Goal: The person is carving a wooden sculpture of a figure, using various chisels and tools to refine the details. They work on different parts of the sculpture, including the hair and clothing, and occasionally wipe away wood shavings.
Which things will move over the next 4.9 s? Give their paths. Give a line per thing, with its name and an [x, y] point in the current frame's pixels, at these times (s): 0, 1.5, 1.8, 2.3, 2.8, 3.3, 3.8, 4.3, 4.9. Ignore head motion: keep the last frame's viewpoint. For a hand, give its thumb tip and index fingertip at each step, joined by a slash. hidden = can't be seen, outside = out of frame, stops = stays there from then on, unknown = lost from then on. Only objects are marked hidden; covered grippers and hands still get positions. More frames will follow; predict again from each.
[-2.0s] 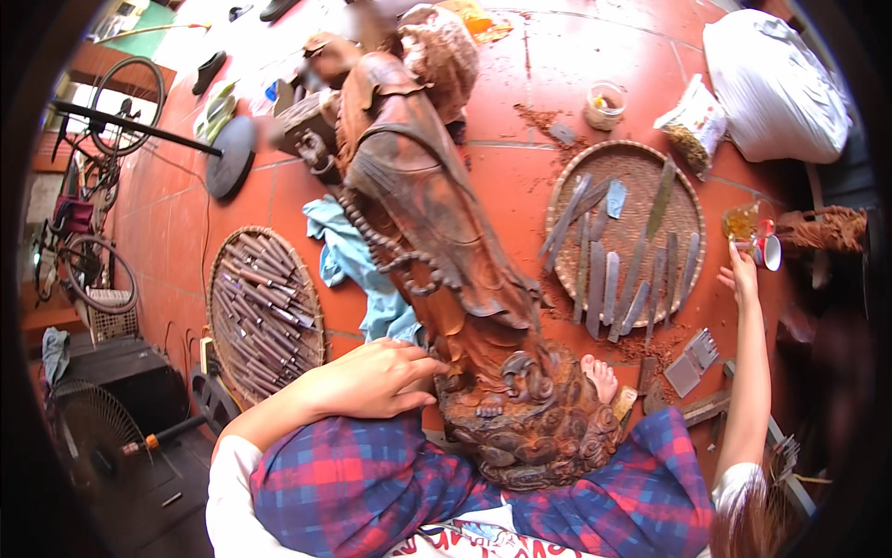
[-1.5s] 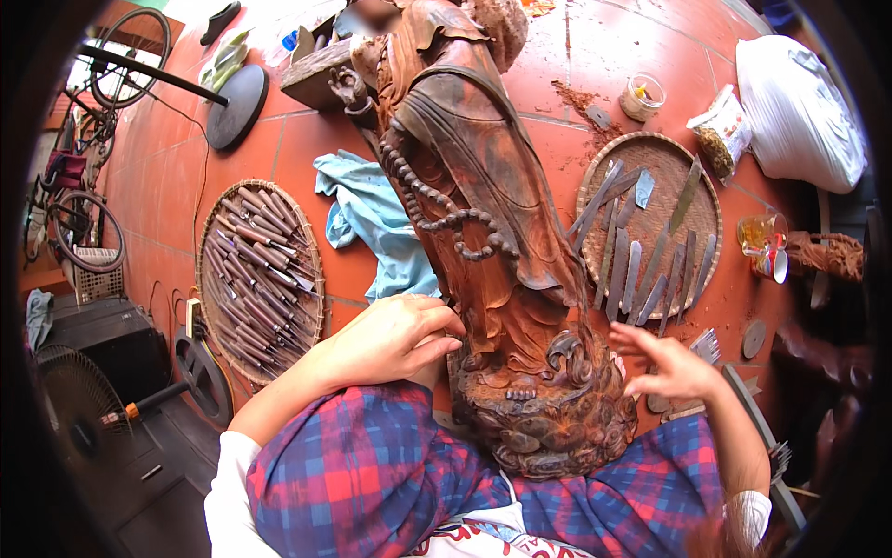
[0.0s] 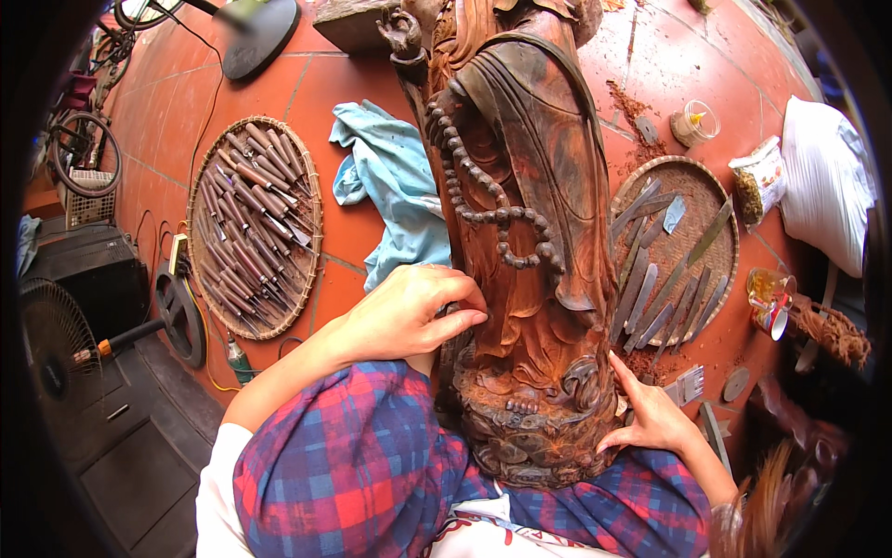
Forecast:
narrow flat metal scraper: [634, 206] [632, 209] [630, 214] [764, 177] [647, 232] [630, 205] [626, 199] [625, 201] [623, 212]
left hand: [480, 322]/[473, 310] [464, 341]/[465, 324] [469, 341]/[472, 323] [496, 287]/[527, 226] [530, 300]/[550, 161] [526, 292]/[565, 172] [517, 280]/[558, 169] [525, 276]/[568, 163] [523, 287]/[564, 186]
right hand: [595, 457]/[615, 352] [623, 226]/[620, 222] [642, 222]/[633, 212] [789, 215]/[756, 154] [587, 210]/[608, 193] [585, 186]/[617, 185] [577, 170]/[620, 191] [590, 168]/[622, 199] [590, 179]/[621, 207]

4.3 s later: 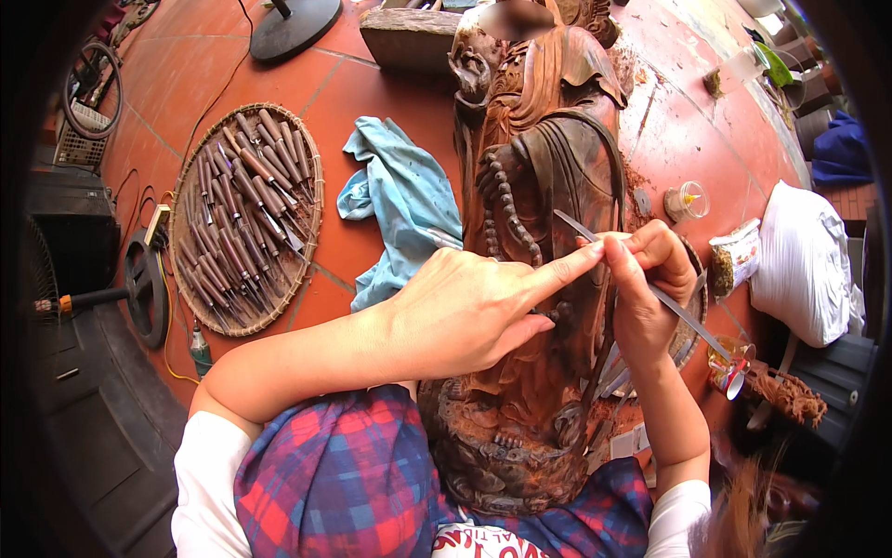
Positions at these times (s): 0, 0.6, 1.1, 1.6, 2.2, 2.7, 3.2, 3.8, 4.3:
narrow flat metal scraper: [644, 283] [641, 290] [645, 292] [654, 301] [651, 330] [640, 341] [638, 339] [653, 286] [649, 292]
left hand: [539, 328]/[599, 241] [534, 337]/[588, 257] [535, 342]/[591, 261] [544, 354]/[595, 259] [530, 356]/[578, 253] [522, 364]/[570, 264] [520, 364]/[569, 272] [509, 392]/[557, 352] [508, 394]/[547, 361]
right hand: [609, 244]/[630, 274] [608, 253]/[628, 281] [606, 256]/[628, 284] [604, 263]/[637, 284] [595, 275]/[629, 299] [588, 280]/[613, 303] [584, 283]/[615, 307] [594, 260]/[600, 246] [593, 256]/[601, 253]

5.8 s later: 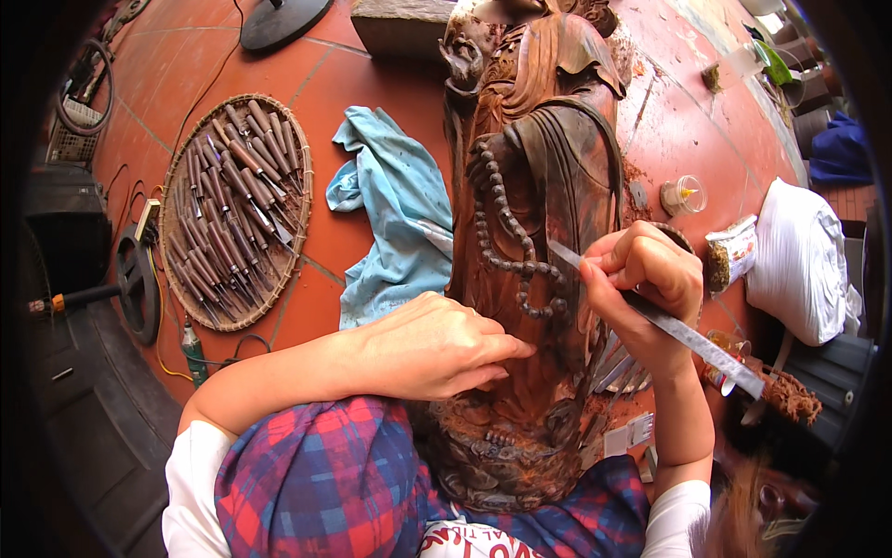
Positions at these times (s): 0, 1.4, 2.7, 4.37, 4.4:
narrow flat metal scraper: [652, 315] [665, 292] [674, 293] [649, 293] [649, 293]
left hand: [494, 378]/[521, 349] [489, 378]/[512, 348] [483, 378]/[510, 351] [469, 360]/[496, 342] [469, 359]/[494, 340]
right hand: [588, 260]/[628, 284] [593, 249]/[632, 273] [591, 251]/[624, 277] [649, 364]/[658, 369] [650, 360]/[661, 365]

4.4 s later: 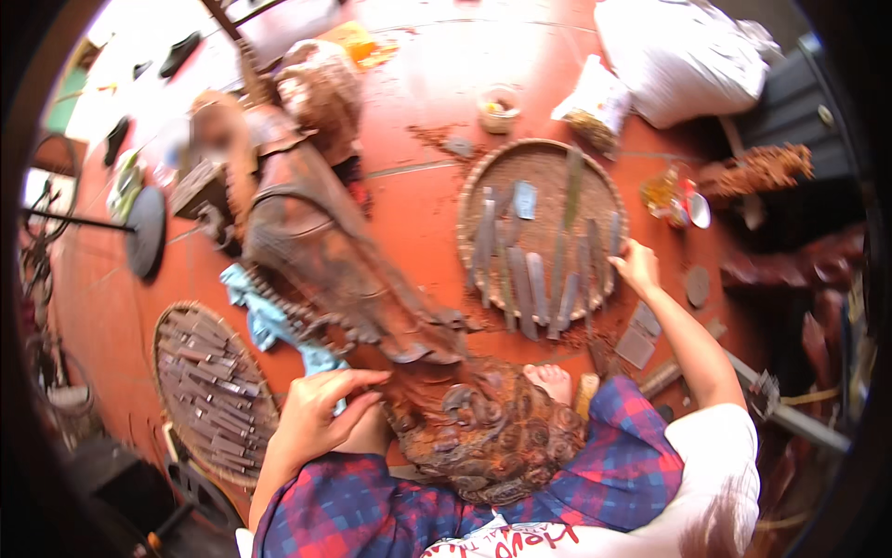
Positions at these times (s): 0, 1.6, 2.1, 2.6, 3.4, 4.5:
wide round-ended metal scraper: [615, 246] [398, 290] [380, 263] [379, 255] [381, 260] [379, 252]
left hand: [374, 401]/[380, 377] [386, 383]/[335, 286] [378, 376]/[316, 274] [390, 387]/[329, 278] [380, 392]/[325, 282] [356, 374]/[320, 276]
right hand: [609, 259]/[624, 255] [354, 294]/[367, 277] [341, 271]/[364, 264] [338, 273]/[368, 265] [341, 276]/[367, 271] [325, 271]/[362, 258]

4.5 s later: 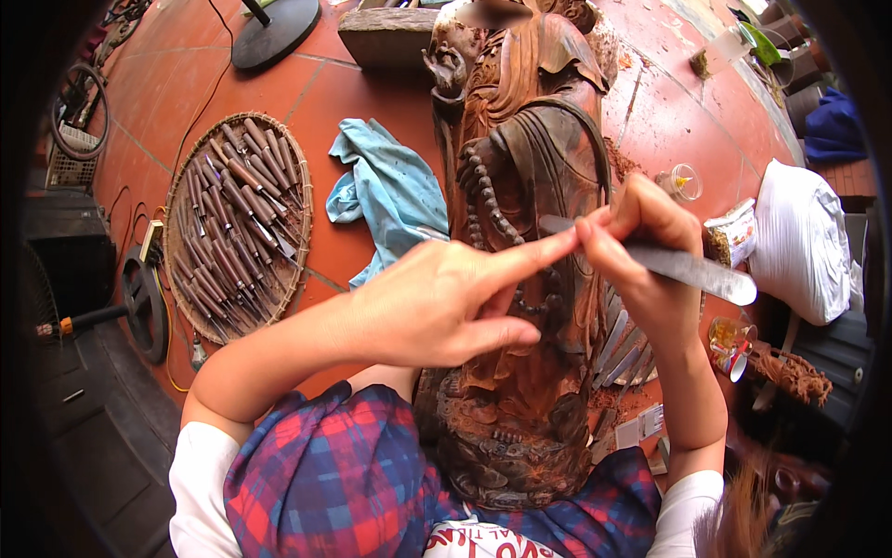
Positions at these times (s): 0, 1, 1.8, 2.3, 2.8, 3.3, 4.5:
wide round-ended metal scraper: [651, 258] [669, 250] [687, 236] [643, 177] [601, 165] [611, 171] [669, 227]
left hand: [523, 338]/[573, 229] [520, 346]/[569, 244] [482, 382]/[545, 324] [548, 237]/[590, 172] [561, 233]/[578, 170] [562, 225]/[584, 185] [504, 287]/[545, 231]
right hand: [579, 228]/[622, 247] [579, 235]/[620, 253] [632, 233]/[613, 205] [578, 227]/[583, 218] [566, 211]/[568, 205] [566, 226]/[570, 219] [619, 240]/[613, 221]

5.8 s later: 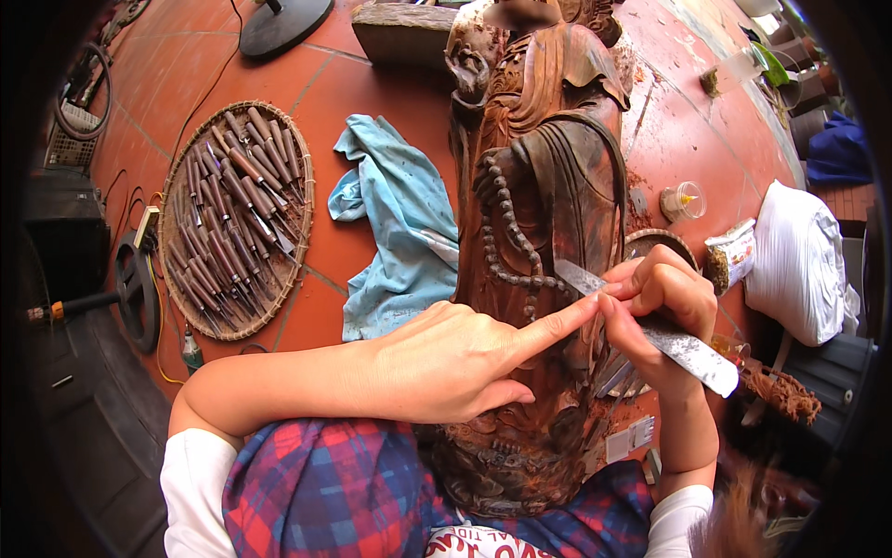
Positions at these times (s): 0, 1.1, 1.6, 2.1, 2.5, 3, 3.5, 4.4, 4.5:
wide round-ended metal scraper: [645, 326] [656, 315] [658, 301] [661, 282] [668, 305] [668, 304] [657, 311] [665, 294] [671, 312]
left hand: [521, 393]/[583, 279] [536, 394]/[607, 280] [534, 379]/[603, 271] [545, 376]/[615, 258] [540, 396]/[609, 282] [542, 398]/[610, 285] [553, 414]/[603, 281] [546, 407]/[595, 275] [543, 410]/[599, 286]
right hand: [605, 288]/[641, 306] [611, 281]/[649, 299] [617, 263]/[650, 286] [616, 250]/[651, 276] [615, 267]/[651, 291] [622, 274]/[655, 295] [614, 297]/[648, 302] [613, 293]/[653, 296] [617, 307]/[657, 306]

